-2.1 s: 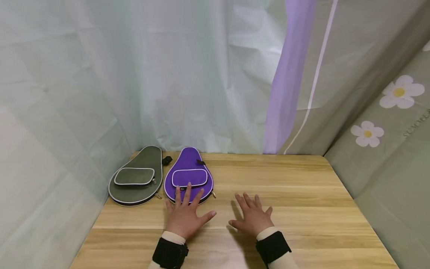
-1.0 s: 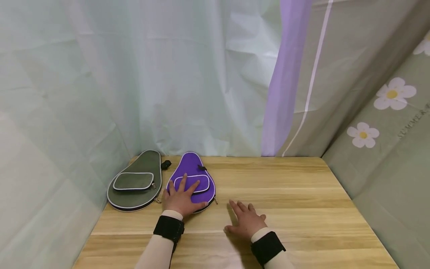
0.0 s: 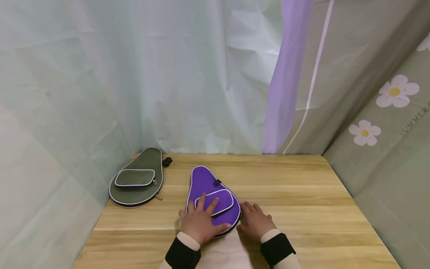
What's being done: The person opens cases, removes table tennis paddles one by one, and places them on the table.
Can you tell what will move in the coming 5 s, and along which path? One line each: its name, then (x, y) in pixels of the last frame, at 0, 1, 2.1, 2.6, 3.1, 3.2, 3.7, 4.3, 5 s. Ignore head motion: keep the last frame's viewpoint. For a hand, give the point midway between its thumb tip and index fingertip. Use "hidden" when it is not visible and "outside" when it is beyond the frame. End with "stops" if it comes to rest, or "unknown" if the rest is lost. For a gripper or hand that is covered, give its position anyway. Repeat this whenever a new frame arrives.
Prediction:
purple paddle case: (212, 203) (214, 204) (221, 209) (222, 208) (222, 207) (223, 208) stops
left hand: (216, 212) (210, 204) (223, 217) (223, 217) (225, 215) (227, 215) (219, 219) stops
right hand: (232, 217) (237, 214) (246, 224) (245, 227) (238, 230) (238, 233) (242, 236) (242, 231) (241, 232)

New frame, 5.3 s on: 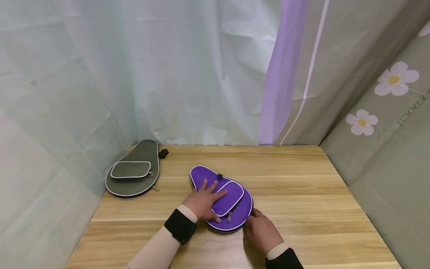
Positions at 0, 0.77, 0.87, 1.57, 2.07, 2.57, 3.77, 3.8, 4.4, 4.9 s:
left hand: (216, 207) (221, 205) (219, 205) (216, 202) (220, 201) (223, 201) (218, 198) stops

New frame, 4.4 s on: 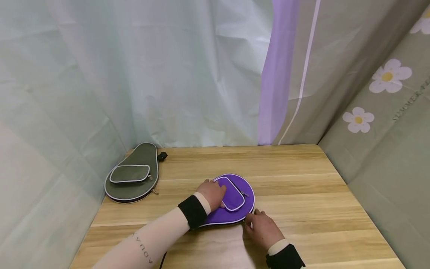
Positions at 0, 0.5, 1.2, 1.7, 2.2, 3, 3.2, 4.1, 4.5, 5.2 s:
left hand: (215, 200) (215, 199) (215, 204) (226, 203) (226, 203) (225, 198) (225, 196) (224, 223) unknown
right hand: (240, 227) (240, 226) (235, 227) (237, 227) (236, 226) (234, 230) (233, 232) (236, 231) (236, 234) (231, 248)

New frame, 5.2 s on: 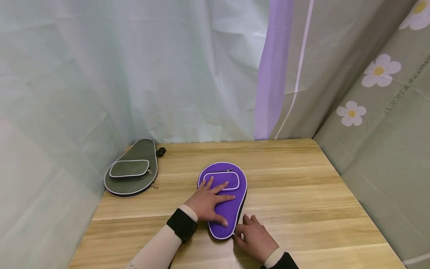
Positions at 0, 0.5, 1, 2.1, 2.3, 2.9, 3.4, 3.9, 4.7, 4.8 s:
purple paddle case: (222, 197) (224, 192) (223, 191) (224, 189) (223, 189) (222, 188) (221, 189) (223, 192) (222, 201) (222, 201)
left hand: (224, 212) (228, 204) (223, 205) (227, 197) (227, 197) (227, 197) (227, 198) (223, 202) (222, 213) (226, 216)
right hand: (230, 238) (233, 236) (235, 234) (234, 237) (231, 236) (221, 234) (219, 234) (235, 210) (231, 220) (231, 221)

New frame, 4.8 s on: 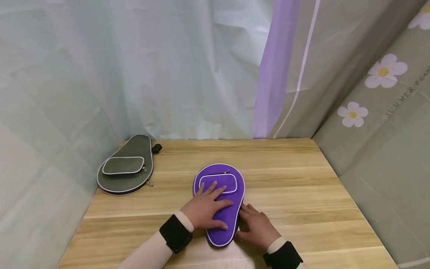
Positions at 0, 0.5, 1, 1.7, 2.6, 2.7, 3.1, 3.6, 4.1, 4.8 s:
purple paddle case: (219, 202) (219, 201) (218, 200) (217, 202) (200, 205) (199, 206) (197, 207) stops
left hand: (223, 217) (236, 217) (236, 209) (210, 204) (177, 210) (177, 211) (186, 217) (194, 214) stops
right hand: (228, 221) (229, 224) (226, 220) (228, 223) (228, 224) (227, 223) (227, 223) (227, 223) (229, 216) (218, 217)

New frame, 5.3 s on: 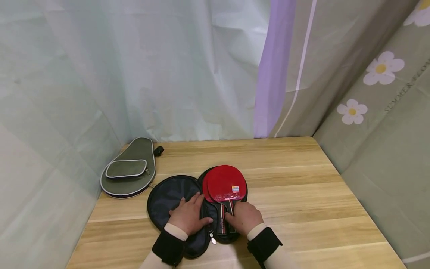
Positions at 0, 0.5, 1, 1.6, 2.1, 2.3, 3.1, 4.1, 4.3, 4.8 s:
red table tennis paddle: (227, 191) (226, 191) (226, 191) (240, 187) (267, 175) (274, 171) (295, 162) (302, 157) stops
right hand: (224, 218) (224, 219) (226, 217) (239, 212) (262, 198) (269, 193) (288, 180) (294, 174) stops

